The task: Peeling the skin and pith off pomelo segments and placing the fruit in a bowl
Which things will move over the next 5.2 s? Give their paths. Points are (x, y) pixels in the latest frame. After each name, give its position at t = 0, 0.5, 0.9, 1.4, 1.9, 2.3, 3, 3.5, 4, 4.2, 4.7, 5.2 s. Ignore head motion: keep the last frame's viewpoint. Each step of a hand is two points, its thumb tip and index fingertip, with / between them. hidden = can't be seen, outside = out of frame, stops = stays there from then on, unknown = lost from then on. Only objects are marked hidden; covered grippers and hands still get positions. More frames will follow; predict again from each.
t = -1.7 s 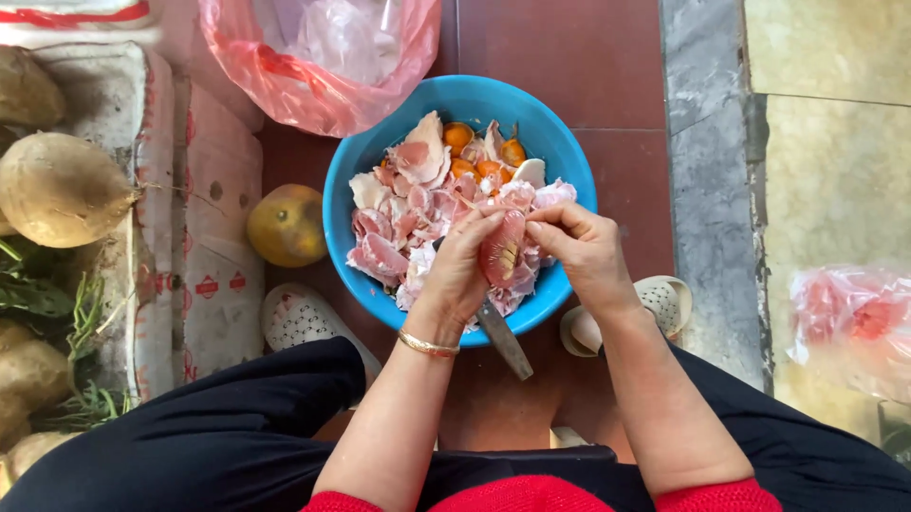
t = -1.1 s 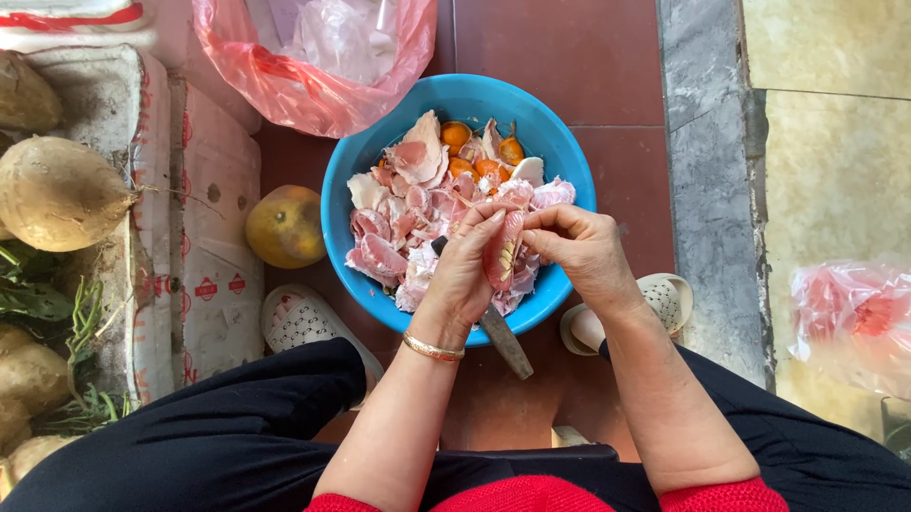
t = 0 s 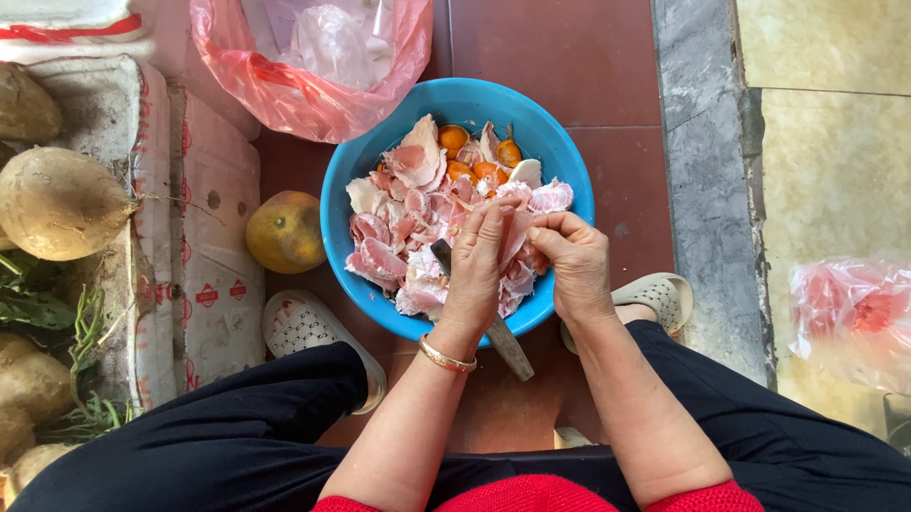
pink pomelo segment: (512, 236) (519, 241) (495, 235) (489, 237) (496, 238) (506, 246) (491, 232) (502, 241) (500, 254) (504, 255) (505, 254) (495, 248)
left hand: (493, 209)/(514, 197) (514, 226)/(525, 209) (479, 201)/(496, 189) (468, 205)/(473, 186) (476, 208)/(479, 199) (496, 206)/(503, 196) (463, 201)/(504, 199) (483, 215)/(495, 209) (489, 214)/(503, 217) (487, 216)/(493, 218) (493, 220)/(500, 224) (483, 207)/(494, 215)
right hand: (532, 232)/(532, 226) (529, 225)/(529, 227) (542, 235)/(540, 242) (508, 255)/(513, 253) (523, 245)/(527, 233) (537, 229)/(548, 228) (528, 230)/(532, 225) (508, 250)/(512, 238) (532, 243)/(531, 233) (522, 241)/(522, 234) (523, 241)/(526, 237) (548, 240)/(546, 238)

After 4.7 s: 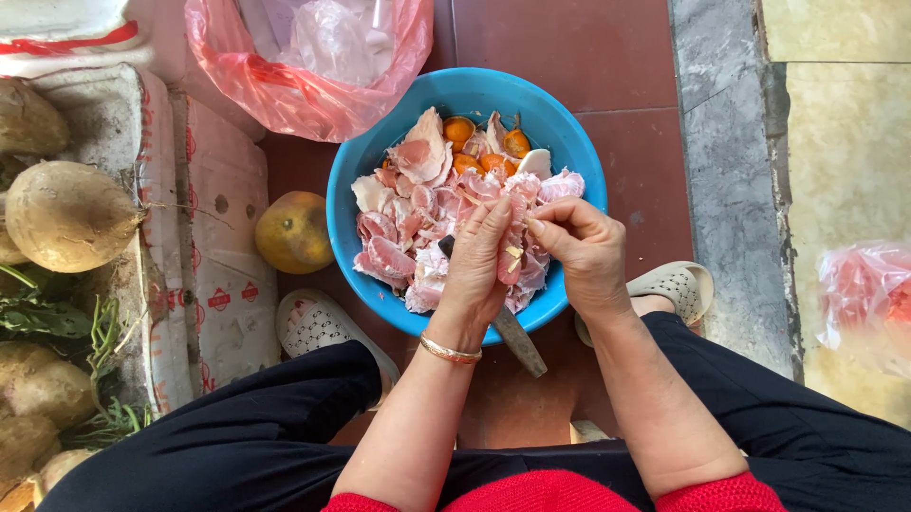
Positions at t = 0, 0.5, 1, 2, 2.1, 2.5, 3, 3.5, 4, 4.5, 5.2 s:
knife with dark blade and wooden handle: (504, 319) (504, 319) (504, 319) (504, 319) (504, 319) hidden hidden hidden (571, 286) (519, 312) (549, 312)
pink pomelo segment: (512, 242) (501, 236) (503, 229) (502, 233) (501, 233) (492, 227) (517, 222) (487, 224) (492, 223) (496, 216) (499, 229)
left hand: (500, 207)/(507, 210) (487, 195)/(499, 202) (483, 196)/(493, 194) (490, 193)/(497, 190) (489, 193)/(494, 190) (471, 192)/(494, 182) (467, 191)/(504, 184) (468, 186)/(488, 175) (465, 183)/(492, 183) (465, 178)/(492, 179) (474, 188)/(494, 192)
right hand: (530, 227)/(534, 223) (556, 226)/(554, 224) (513, 250)/(515, 244) (510, 261)/(509, 255) (506, 260)/(509, 256) (535, 239)/(533, 237) (525, 231)/(538, 219) (493, 307)/(509, 270) (587, 257)/(573, 228) (537, 330)/(537, 254) (561, 328)/(566, 250)

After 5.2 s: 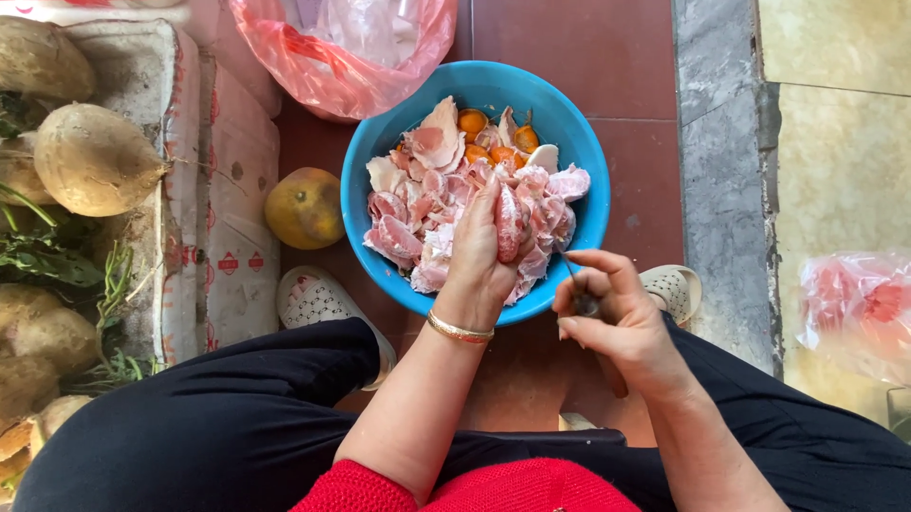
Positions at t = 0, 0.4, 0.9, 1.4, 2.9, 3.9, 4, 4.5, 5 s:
knife with dark blade and wooden handle: (584, 302) (555, 296) (544, 284) (630, 262) (566, 290) (575, 289) (573, 290) (575, 279) (622, 277)
pink pomelo segment: (508, 223) (512, 220) (518, 221) (521, 235) (535, 221) (541, 227) (541, 227) (546, 226) (555, 260)
left hand: (487, 180)/(506, 186) (489, 181)/(507, 185) (500, 179)/(515, 186) (519, 176)/(528, 187) (523, 181)/(537, 187) (526, 193)/(557, 198) (525, 191)/(555, 200) (537, 205)/(550, 210) (557, 218)/(576, 219)
right hand: (566, 324)/(579, 248) (539, 322)/(548, 255) (522, 300)/(527, 238) (619, 232)/(602, 191) (547, 315)/(561, 239) (564, 323)/(580, 226) (557, 323)/(574, 232) (551, 305)/(562, 236) (643, 285)/(606, 242)

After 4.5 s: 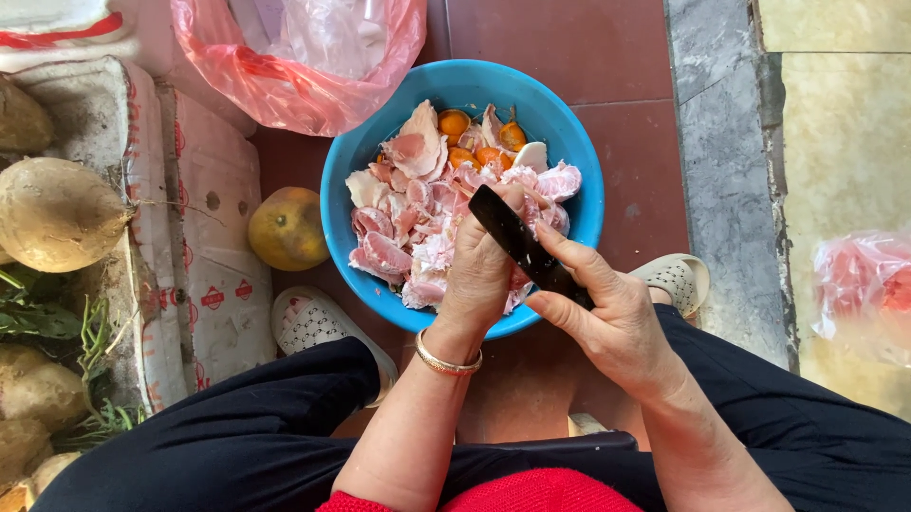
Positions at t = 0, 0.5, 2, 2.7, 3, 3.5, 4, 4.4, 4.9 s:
knife with dark blade and wooden handle: (555, 279) (597, 276) (594, 286) (572, 283) (620, 266) (512, 293) stops
pink pomelo segment: (524, 225) (536, 259) (533, 263) (532, 267) (527, 259) (492, 230) (526, 225) (757, 240) outside
left hand: (512, 205)/(528, 207) (535, 216)/(555, 215) (524, 219)/(553, 208) (524, 211)/(555, 224) (518, 208)/(552, 221) (461, 189)/(506, 184) (477, 185)/(523, 175) (553, 194)/(575, 175) (468, 238)/(480, 231)
right hand: (535, 306)/(541, 234) (621, 282)/(583, 238) (605, 284)/(571, 237) (573, 298)/(558, 237) (635, 254)/(600, 215) (534, 252)/(543, 251) (534, 215)/(539, 182) (774, 239)/(770, 209) outside

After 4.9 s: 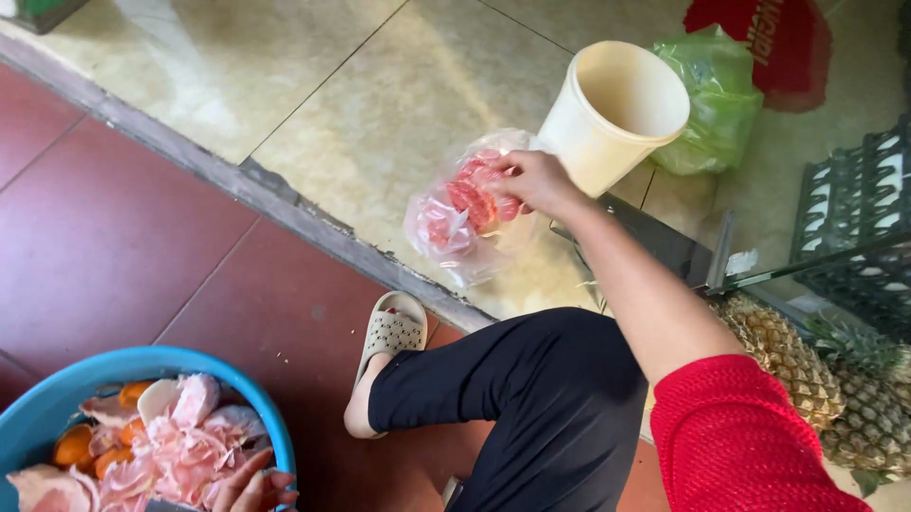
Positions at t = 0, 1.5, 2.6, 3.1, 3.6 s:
knife with dark blade and wooden handle: (171, 506) (171, 506) (222, 467) outside outside
left hand: (258, 469)/(270, 445) outside outside outside outside
right hand: (493, 188)/(493, 174) (329, 341)/(284, 320) (211, 487)/(187, 465) outside outside

